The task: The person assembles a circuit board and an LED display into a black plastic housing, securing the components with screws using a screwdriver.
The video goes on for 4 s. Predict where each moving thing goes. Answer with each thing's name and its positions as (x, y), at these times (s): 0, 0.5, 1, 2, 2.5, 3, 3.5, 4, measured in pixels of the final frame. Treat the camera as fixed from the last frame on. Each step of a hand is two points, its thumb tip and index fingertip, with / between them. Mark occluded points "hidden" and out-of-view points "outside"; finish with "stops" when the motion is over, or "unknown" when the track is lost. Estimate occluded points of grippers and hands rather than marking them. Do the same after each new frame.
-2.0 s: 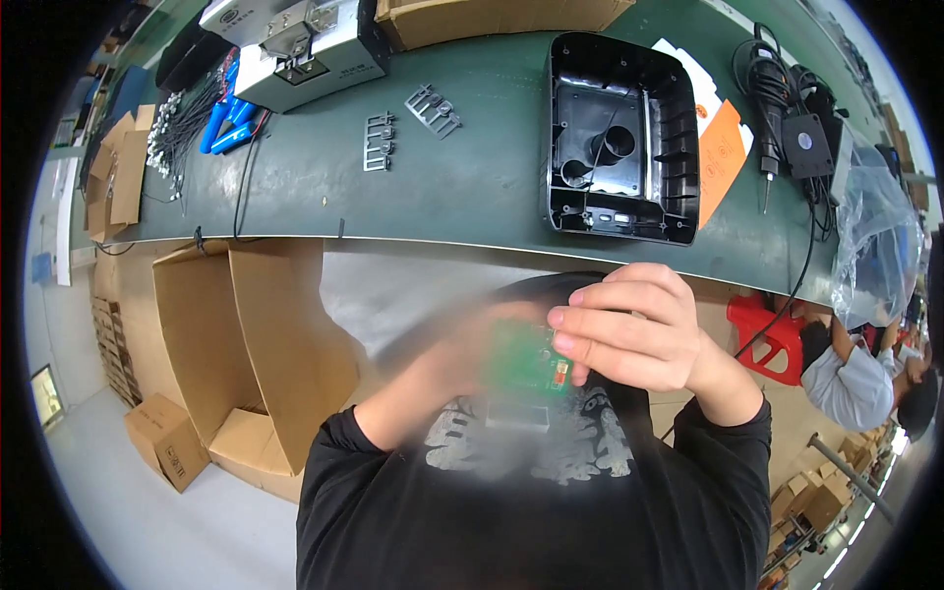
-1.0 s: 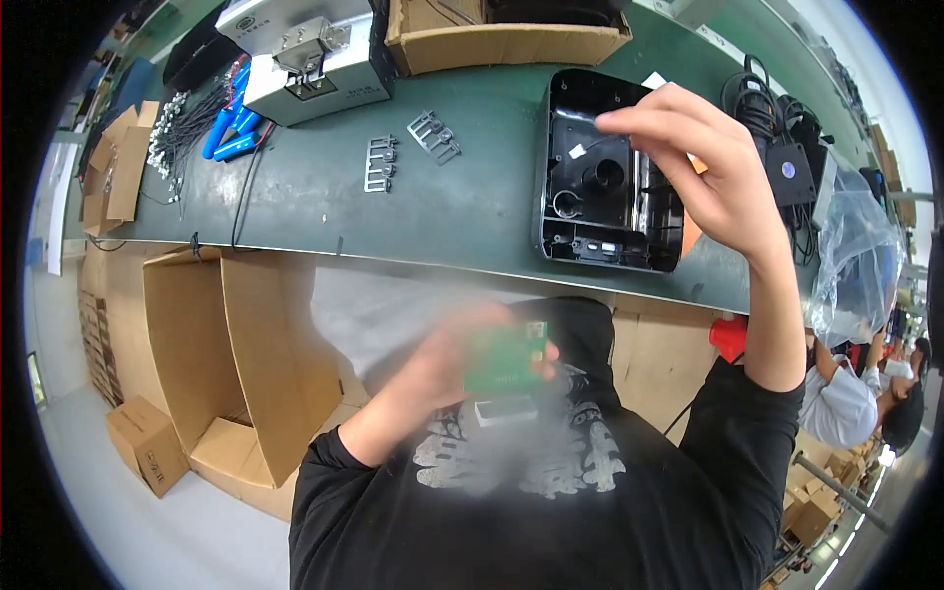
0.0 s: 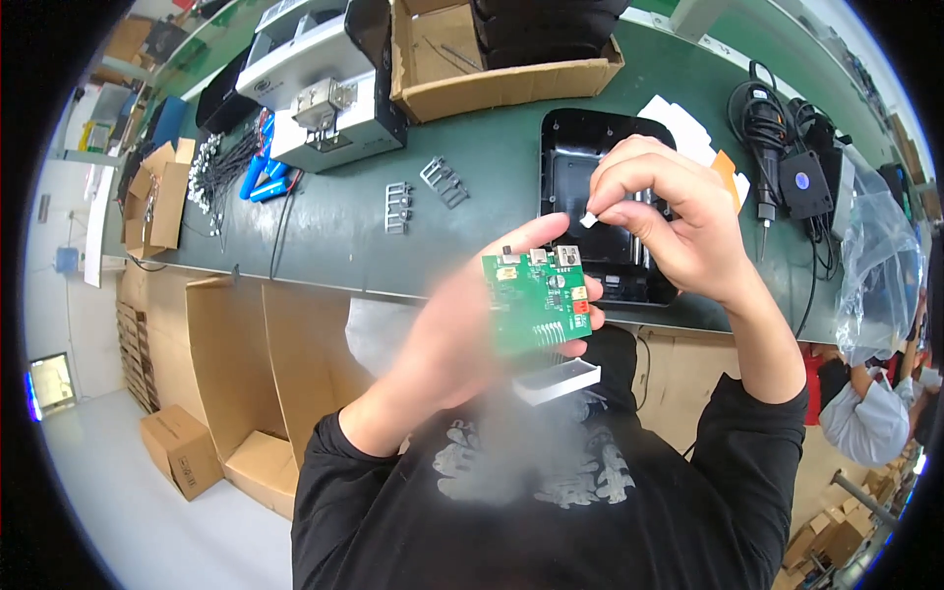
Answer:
green circuit board with LED display: (537, 301) (599, 267) (617, 270) (629, 271) (630, 261) (647, 236) (652, 193) hidden
blue cylindrical battery with red lead: (251, 176) (251, 176) (251, 176) (251, 176) (251, 176) (251, 176) (251, 176) (261, 193)
thin black cable with white plug: (592, 218) (605, 225) (611, 228) (622, 224) (620, 216) hidden hidden hidden
left hand: (509, 255)/(554, 219) (534, 186)/(629, 237) (559, 195)/(644, 246) (596, 179)/(639, 238) (608, 186)/(637, 233) (606, 181)/(656, 214) (595, 150)/(646, 177) (614, 171)/(680, 163)
right hand: (604, 215)/(602, 204) (625, 216)/(631, 203) (631, 215)/(646, 202) (643, 222)/(659, 200) (637, 219)/(649, 195) (645, 204)/(645, 174) (444, 146)/(400, 132) (295, 205)/(291, 198)

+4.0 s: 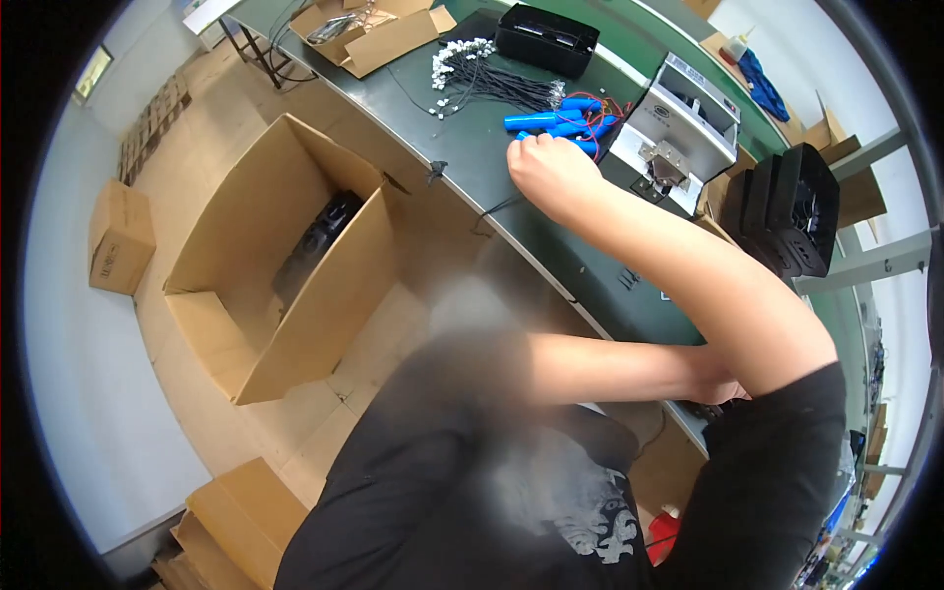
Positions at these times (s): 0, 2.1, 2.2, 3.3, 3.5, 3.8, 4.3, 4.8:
green circuit board with LED display: hidden (720, 318) (722, 317) (706, 326) (708, 337) (722, 356) (737, 370) (735, 372)
blue cylindrical battery with red lead: (531, 140) (762, 419) (759, 418) (770, 418) stops
left hand: (791, 357)/(802, 368) (724, 282)/(735, 316) (725, 278)/(737, 313) (717, 285)/(718, 311) (725, 296)/(716, 315) (752, 327)/(722, 327) (765, 372)/(732, 335) (757, 394)/(732, 333)
right hand: (532, 175)/(533, 166) (767, 412)/(766, 415) (761, 409)/(763, 413) (735, 378)/(752, 363) (739, 376)/(748, 370) (742, 384)/(752, 378) stops

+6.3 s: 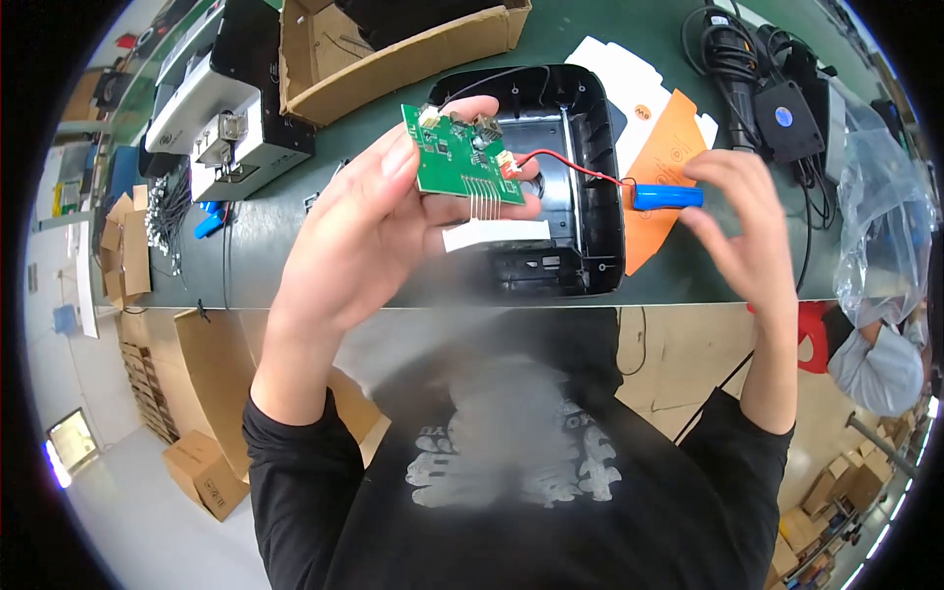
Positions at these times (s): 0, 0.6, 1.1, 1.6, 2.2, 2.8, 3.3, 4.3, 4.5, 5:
green circuit board with LED display: (463, 156) (462, 107) (432, 114) (440, 120) (425, 90) (377, 160) (370, 182) (358, 198) (353, 205) (354, 216)
blue cylindrical battery with red lead: (667, 196) (636, 238) (589, 222) (572, 231) (582, 191) (498, 221) (477, 232) (470, 246) (465, 249) (461, 252)
left hand: (397, 116)/(477, 99) (386, 94)/(510, 72) (357, 122)/(459, 76) (365, 138)/(448, 76) (359, 104)/(424, 48) (315, 174)/(393, 128) (313, 199)/(385, 145) (297, 214)/(367, 159) (297, 219)/(363, 166) (295, 226)/(370, 169)
right hand: (692, 213)/(698, 174) (663, 253)/(641, 213) (607, 234)/(595, 197) (584, 246)/(587, 218) (618, 201)/(596, 164) (537, 214)/(483, 192) (510, 233)/(447, 212) (513, 237)/(450, 229) (508, 239)/(444, 230) (497, 235)/(448, 230)

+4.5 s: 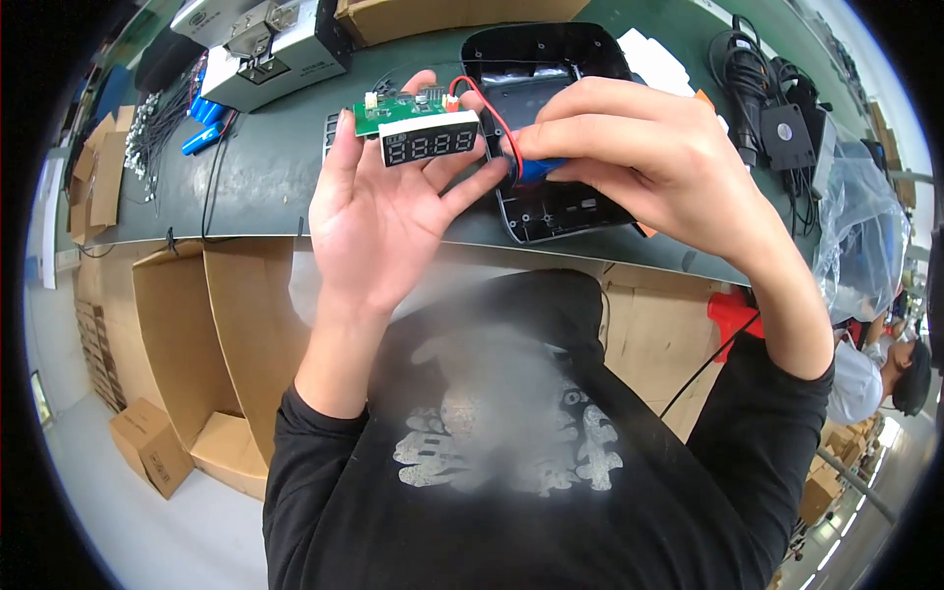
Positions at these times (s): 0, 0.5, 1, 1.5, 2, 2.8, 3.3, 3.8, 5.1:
green circuit board with LED display: (407, 112) (409, 121) (410, 129) (415, 131) (439, 131) (450, 108) (478, 61) (513, 55) (489, 40)
blue cylindrical battery with red lead: (537, 170) (532, 169) (535, 163) (530, 166) (553, 163) (554, 164) (547, 158) (540, 151) (500, 156)
left hand: (337, 115)/(430, 75) (338, 116)/(439, 79) (336, 124)/(439, 86) (339, 128)/(432, 88) (367, 122)/(449, 90) (364, 108)/(462, 71) (403, 52)/(490, 23) (479, 44)/(501, 9) (410, 30)/outside
right hand: (574, 171)/(531, 140) (574, 160)/(534, 141) (566, 162)/(546, 139) (559, 169)/(540, 138) (601, 164)/(566, 133) (565, 202)/(545, 131) (592, 156)/(580, 131) (573, 174)/(588, 155) (557, 169)/(573, 153)

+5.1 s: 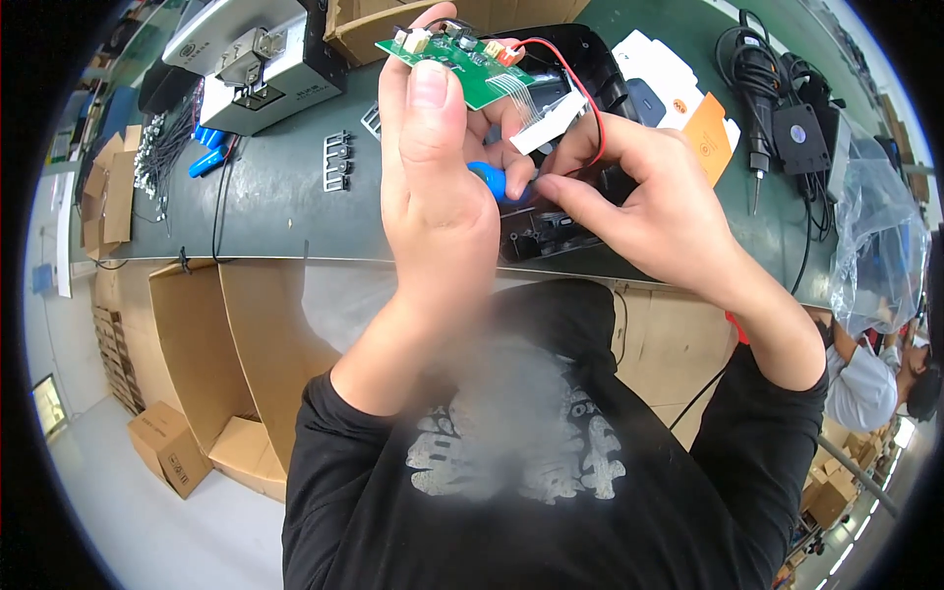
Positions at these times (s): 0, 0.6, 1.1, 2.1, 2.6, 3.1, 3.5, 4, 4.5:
green circuit board with LED display: (465, 66) (486, 55) (498, 60) (502, 77) (486, 82) (481, 47) (476, 60) (479, 76) (567, 78)
blue cylindrical battery with red lead: (491, 183) (510, 182) (514, 187) (515, 197) (512, 190) (511, 193) (510, 195) (514, 194) hidden
left hand: (376, 69)/(459, 7) (444, 54)/(502, 11) (480, 65)/(515, 17) (472, 77)/(480, 34) (470, 82)/(468, 40) (440, 53)/(476, 17) (444, 66)/(464, 18) (456, 81)/(470, 30) (592, 131)/(535, 42)
right hand: (552, 192)/(569, 172) (581, 172)/(587, 157) (568, 161)/(578, 140) (564, 160)/(575, 138) (616, 212)/(656, 170) (551, 248)/(526, 189) (542, 277)/(518, 190) (548, 271)/(539, 206) (582, 171)/(603, 125)

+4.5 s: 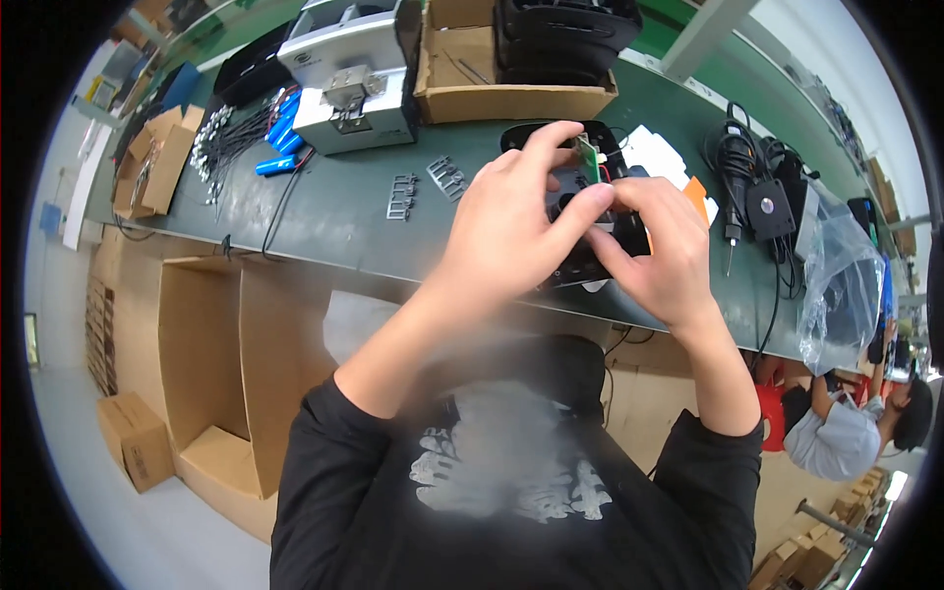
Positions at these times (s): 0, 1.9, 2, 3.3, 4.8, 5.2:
green circuit board with LED display: (592, 162) (580, 203) stops
black plastic housing: (578, 204) (576, 207) (576, 207) (561, 211) (552, 212) (551, 213)
gray plastic button strip: (401, 196) (565, 347) (570, 380) hidden hidden hidden
left hand: (605, 200)/(573, 134) (519, 376)/(537, 347) (527, 371)/(546, 350) (534, 300)/(556, 273) (545, 304)/(554, 268) (543, 305)/(549, 273)
right hand: (594, 229)/(613, 196) (562, 377)/(566, 363) (566, 377)/(579, 355) (588, 317)/(607, 279) (597, 317)/(600, 286) (595, 316)/(600, 286)

